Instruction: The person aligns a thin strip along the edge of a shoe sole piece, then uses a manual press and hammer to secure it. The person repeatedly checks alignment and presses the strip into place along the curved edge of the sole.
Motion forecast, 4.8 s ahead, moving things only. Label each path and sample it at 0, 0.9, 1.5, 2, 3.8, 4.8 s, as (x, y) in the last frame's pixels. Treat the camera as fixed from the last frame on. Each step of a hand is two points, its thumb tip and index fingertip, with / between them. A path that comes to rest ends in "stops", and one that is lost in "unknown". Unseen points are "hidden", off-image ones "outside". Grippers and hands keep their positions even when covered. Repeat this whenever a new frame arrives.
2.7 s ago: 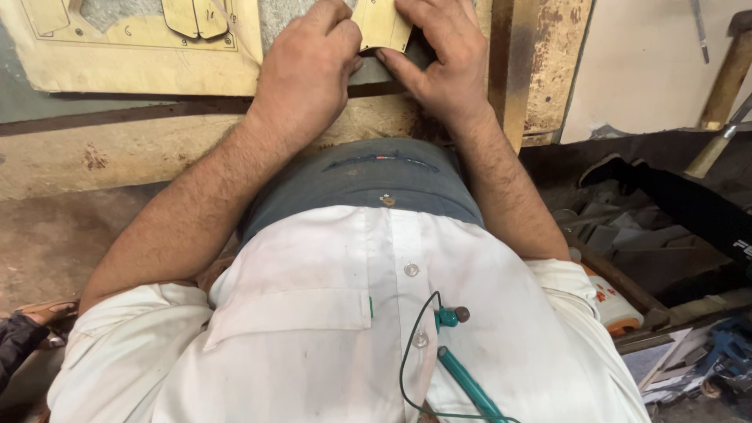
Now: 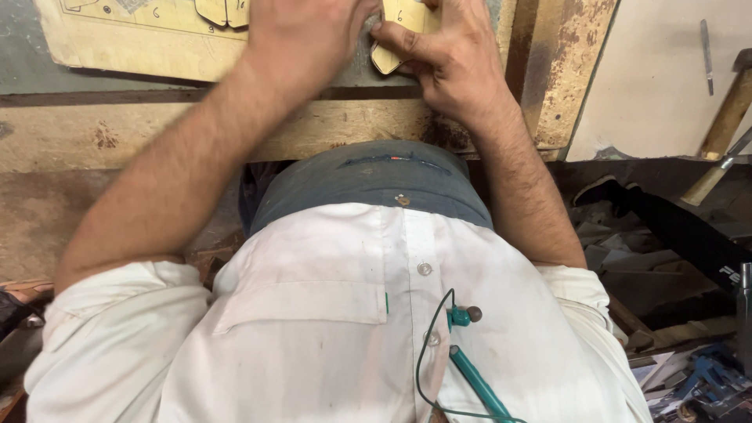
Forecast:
Y-shaped yellow wooden template: (397, 33) (400, 42) (412, 33) (416, 46) (439, 50) (448, 51)
thin white paper strip: hidden hidden hidden hidden (413, 107) (378, 102)
right hand: (404, 48)/(380, 35) (404, 63)/outside (413, 73)/(392, 20) (417, 91)/(393, 52) (418, 50)/(430, 18) unknown

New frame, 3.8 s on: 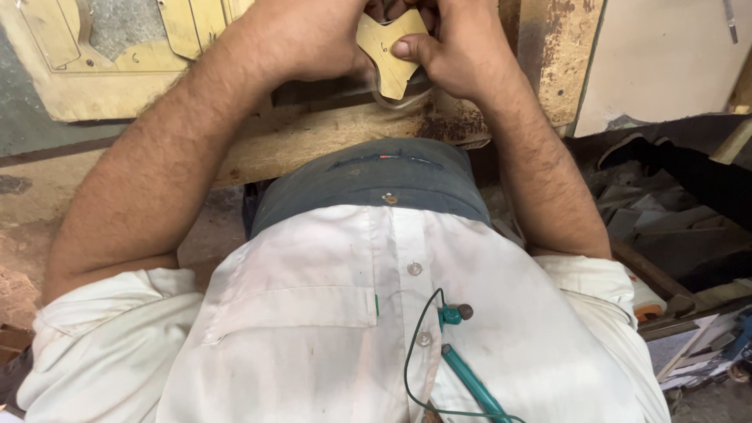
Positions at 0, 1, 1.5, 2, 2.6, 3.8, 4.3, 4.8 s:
Y-shaped yellow wooden template: (391, 49) (401, 50) (408, 49) (149, 52) stops
thin white paper strip: (394, 105) (358, 104) (358, 102) (541, 9) outside outside (455, 59) (699, 12)
left hand: (373, 86)/(368, 23) (389, 35)/(392, 10) (394, 37)/(395, 10) outside (491, 25)/(489, 9) (424, 42)/(419, 44) (395, 103)/(396, 99) (490, 188)/(483, 183)

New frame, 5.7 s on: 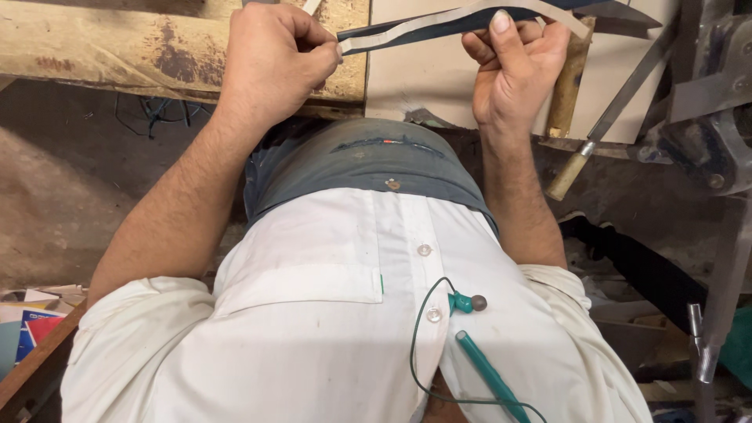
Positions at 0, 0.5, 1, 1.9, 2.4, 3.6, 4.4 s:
thin white paper strip: (423, 24) (421, 28) (428, 36) (424, 44) (425, 42) (424, 43) outside
dark blue steel strip: (429, 32) (427, 38) (444, 45) (439, 52) (435, 49) (434, 54) outside
left hand: (330, 46)/(329, 48) (330, 51)/(328, 53) (334, 56)/(331, 56) (327, 58)/(323, 56) (324, 59)/(319, 59) (311, 61)/(308, 56) outside
right hand: (507, 17)/(527, 12) (501, 21)/(522, 4) (539, 22)/(541, 15) (546, 24)/(553, 12) (557, 21)/(560, 17) (555, 19)/(553, 20) outside

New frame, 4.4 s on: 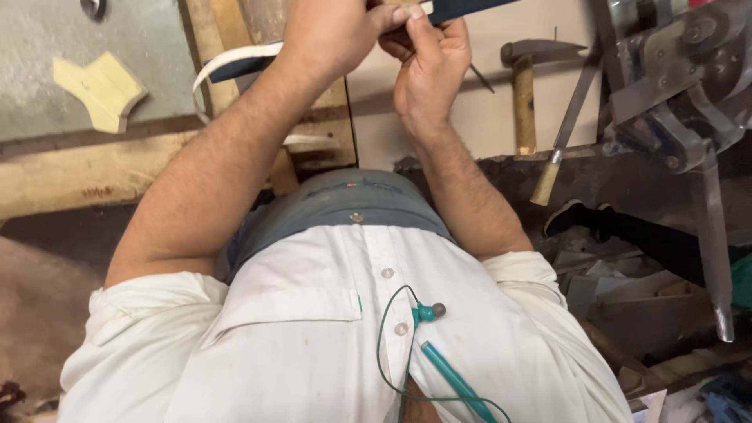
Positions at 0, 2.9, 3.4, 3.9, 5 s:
dark blue steel strip: (405, 16) hidden (296, 118) (376, 106) (384, 107)
right hand: (420, 11)/(417, 9) outside (652, 20)/(656, 20) unknown

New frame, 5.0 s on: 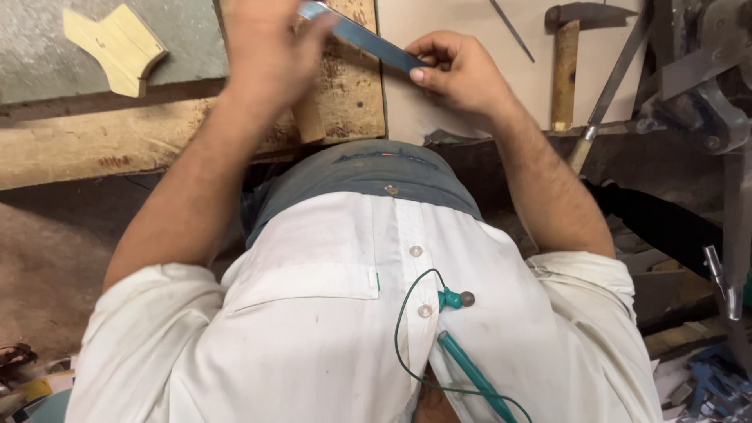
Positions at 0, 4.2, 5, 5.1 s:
Y-shaped yellow wooden template: (117, 48) (117, 48) (206, 17) (216, 14)
dark blue steel strip: (364, 39) hidden (102, 33) (90, 29)
second dark blue steel strip: (376, 47) hidden (116, 31) (106, 28)
left hand: (337, 22)/(325, 3) outside (81, 13)/(86, 21) (65, 14)/(68, 23)
right hand: (413, 76)/(407, 57) outside (234, 51)/outside (236, 40)/outside

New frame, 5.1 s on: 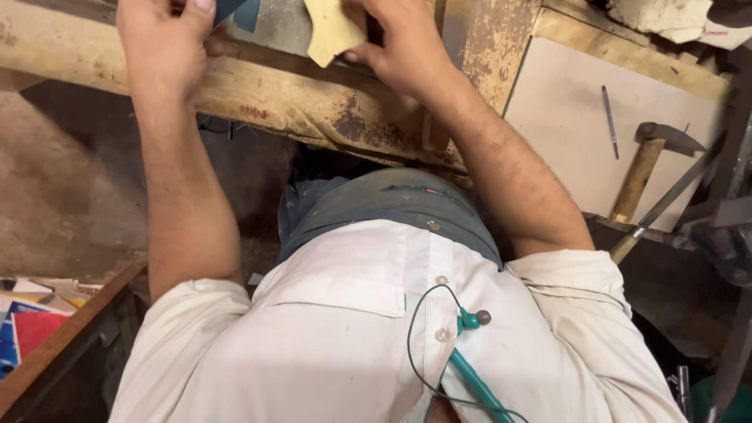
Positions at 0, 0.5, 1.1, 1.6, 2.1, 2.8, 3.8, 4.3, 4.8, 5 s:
Y-shaped yellow wooden template: (335, 26) (496, 131) (419, 87) (419, 87) (419, 87) (417, 82) (480, 139) stops
dark blue steel strip: (226, 9) (403, 64) (441, 111) (392, 114) (367, 105) (379, 104) (482, 66) (550, 42) (540, 39) (533, 34)
second dark blue steel strip: (247, 15) outside hidden hidden hidden hidden hidden hidden hidden hidden
long metal lever of bending press: (675, 282) (675, 282) (675, 282) (675, 282) (675, 282) (675, 282) (675, 282) (577, 323) (583, 321) (584, 320)
left hand: outside (322, 54)/(308, 51) (360, 123)/(355, 81) (304, 69)/(313, 54) (347, 103)/(356, 100) (370, 102)/(378, 96) (457, 82)/(473, 60) (520, 50)/(534, 39) (515, 44)/(522, 39) (516, 40)/(524, 37)
right hand: (345, 54)/outside (491, 151)/(517, 129) (516, 135)/(516, 134) (454, 143)/(464, 138) (421, 128)/(455, 78) (416, 113)/(443, 68) (551, 180)/(575, 184) (530, 266)/(549, 276) (541, 291)/(546, 288) (539, 280)/(544, 279)

